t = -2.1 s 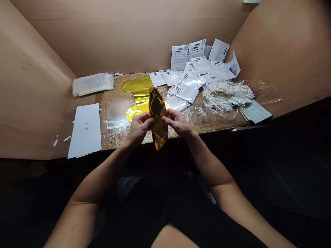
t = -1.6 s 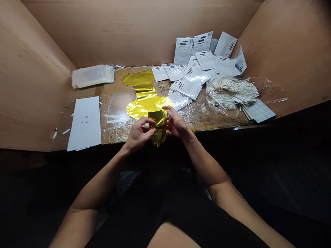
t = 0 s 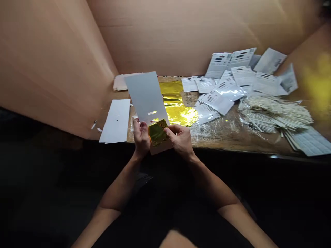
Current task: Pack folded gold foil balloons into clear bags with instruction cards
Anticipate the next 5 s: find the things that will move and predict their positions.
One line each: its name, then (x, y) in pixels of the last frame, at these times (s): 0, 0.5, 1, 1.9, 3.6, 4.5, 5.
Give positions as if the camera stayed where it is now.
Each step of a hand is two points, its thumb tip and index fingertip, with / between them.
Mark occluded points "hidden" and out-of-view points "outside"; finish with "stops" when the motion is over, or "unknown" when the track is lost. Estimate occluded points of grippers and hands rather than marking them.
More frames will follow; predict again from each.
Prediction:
gold foil balloon: (158, 132) (185, 144) hidden hidden hidden hidden hidden
white instruction card: (148, 109) (180, 125) (200, 154) (198, 125) (188, 143) (178, 151) (176, 145)
clear plastic bag: hidden hidden hidden hidden (140, 109) (163, 125) (169, 130)
left hand: (144, 120)/(143, 118) (169, 121)/(177, 128) (193, 138)/(184, 142) (194, 118)/(190, 114) (136, 89)/(136, 90) (165, 116)/(161, 120) (166, 127)/(166, 126)
right hand: (163, 130)/(164, 133) (189, 130)/(188, 136) (197, 138)/(194, 141) (263, 122)/(261, 125) (192, 140)/(186, 140) (183, 145)/(176, 147) (180, 140)/(178, 145)

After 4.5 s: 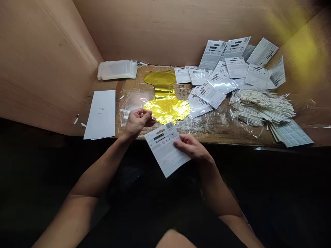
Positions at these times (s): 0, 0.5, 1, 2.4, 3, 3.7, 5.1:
white instruction card: (167, 149) (166, 142) (163, 131) (166, 135) (171, 129) (175, 130) (174, 119)
clear plastic bag: (153, 121) (160, 126) (162, 126) (166, 135) (171, 129) (175, 131) (174, 121)
left hand: (155, 111)/(151, 115) (156, 122)/(156, 122) (158, 120)/(153, 118) (165, 129)/(164, 124) (174, 136)/(172, 132) (177, 143)/(176, 138) (174, 127)/(175, 130)
right hand: (173, 142)/(166, 144) (171, 136)/(169, 141) (175, 138)/(176, 136) (180, 142)/(180, 143) (177, 142)/(177, 142) (180, 145)/(179, 151) (178, 143)/(173, 145)

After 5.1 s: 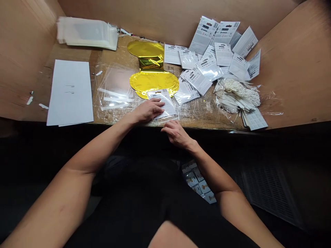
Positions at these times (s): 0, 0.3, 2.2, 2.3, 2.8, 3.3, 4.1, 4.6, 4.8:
white instruction card: (162, 103) (162, 102) hidden hidden hidden (189, 55) stops
clear plastic bag: (162, 105) (162, 104) hidden hidden hidden (189, 55) stops
gold foil balloon: (152, 68) (152, 68) (147, 60) (148, 55) (161, 45) (154, 104) (154, 107) (164, 96) (164, 108)
left hand: (162, 113)/(162, 116) (160, 112)/(163, 114) (150, 16)/(148, 16) (146, 5)/(145, 10) (153, 36)/(148, 43) (147, 120)/(149, 116) (148, 110)/(146, 111) (163, 100)/(163, 105) (161, 108)/(160, 106)
right hand: (166, 129)/(161, 131) (162, 120)/(161, 124) (168, 46)/(165, 55) (163, 29)/(165, 32) (177, 44)/(175, 42) (165, 117)/(163, 120) (164, 108)/(165, 111) (177, 98)/(171, 97) (167, 108)/(165, 108)

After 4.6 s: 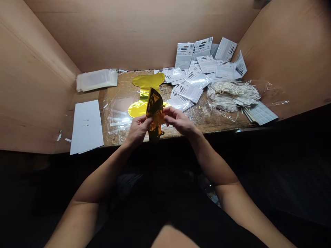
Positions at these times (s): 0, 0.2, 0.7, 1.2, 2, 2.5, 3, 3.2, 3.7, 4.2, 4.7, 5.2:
gold foil balloon: (155, 114) (157, 124) (158, 129) (153, 146) (145, 141) (138, 135) (158, 145) hidden hidden hidden hidden (151, 120)
white instruction card: (87, 126) (87, 126) (87, 126) (87, 126) (73, 125) (121, 111) (148, 134) (163, 150) (155, 130) (133, 135) (148, 129) (149, 125)
left hand: (155, 117)/(158, 121) (155, 124)/(156, 122) (157, 134)/(151, 122) (154, 146)/(155, 141) (71, 130)/(64, 137) (130, 126)/(128, 127) (148, 130)/(148, 133) (161, 140)/(157, 141) (154, 126)/(148, 123) (132, 130)/(128, 129) (145, 126)/(142, 123) (146, 119)/(150, 121)
right hand: (166, 113)/(164, 113) (159, 123)/(160, 123) (157, 131)/(156, 128) (158, 142)/(154, 141) (148, 133)/(151, 136) (142, 126)/(145, 127) (155, 134)/(163, 138) (161, 131)/(164, 137) (166, 120)/(168, 129) (184, 111)/(184, 119) (227, 98)/(225, 99) (226, 92)/(228, 100)

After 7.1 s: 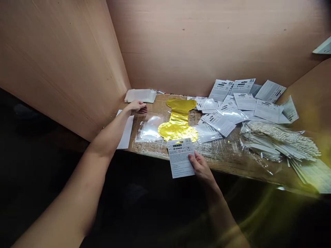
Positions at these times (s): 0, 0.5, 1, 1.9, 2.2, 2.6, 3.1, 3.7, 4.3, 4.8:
white instruction card: (182, 158) (179, 154) (178, 159) (175, 162) (176, 163) (177, 161) (187, 156) (189, 155) (188, 152) (186, 138)
clear plastic bag: hidden (173, 135) (176, 137) (172, 148) (173, 150) (176, 155) (187, 156) (189, 155) (188, 154) (186, 139)
right hand: (188, 153)/(182, 153) (181, 150)/(178, 153) (182, 156)/(180, 151) (183, 158)/(182, 148) (183, 159)/(182, 149) (182, 158)/(184, 149) (190, 167)/(188, 167) (190, 165)/(186, 173) (187, 167)/(185, 172) (186, 155)/(181, 154)

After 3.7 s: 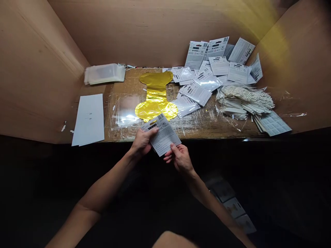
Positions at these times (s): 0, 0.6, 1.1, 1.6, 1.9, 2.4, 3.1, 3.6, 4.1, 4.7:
white instruction card: (161, 134) (164, 131) (161, 116) (156, 115) (155, 116) (154, 118) (158, 127) (164, 109) (221, 54) (221, 54)
clear plastic bag: (161, 134) (164, 132) (161, 117) (156, 116) (155, 117) (155, 119) (158, 127) (164, 109) (221, 54) (221, 54)
gold foil balloon: (156, 96) (156, 96) (156, 96) (156, 96) (156, 96) (156, 96) (156, 96) (156, 96) (153, 89) (148, 80)
left hand: (162, 130)/(158, 125) (164, 147)/(166, 138) (162, 124)/(165, 127) (159, 126)/(166, 127) (162, 125)/(166, 125) (161, 124)/(165, 125) (162, 139)/(160, 139) (148, 107)/(149, 107) unknown
right hand: (170, 143)/(168, 151) (168, 145)/(168, 150) (166, 133)/(161, 134) (162, 132)/(160, 134) (162, 133)/(158, 133) (163, 135)/(162, 138) (170, 134)/(172, 135) (181, 113)/(180, 113) (174, 88)/(173, 91) (156, 64)/(156, 69)

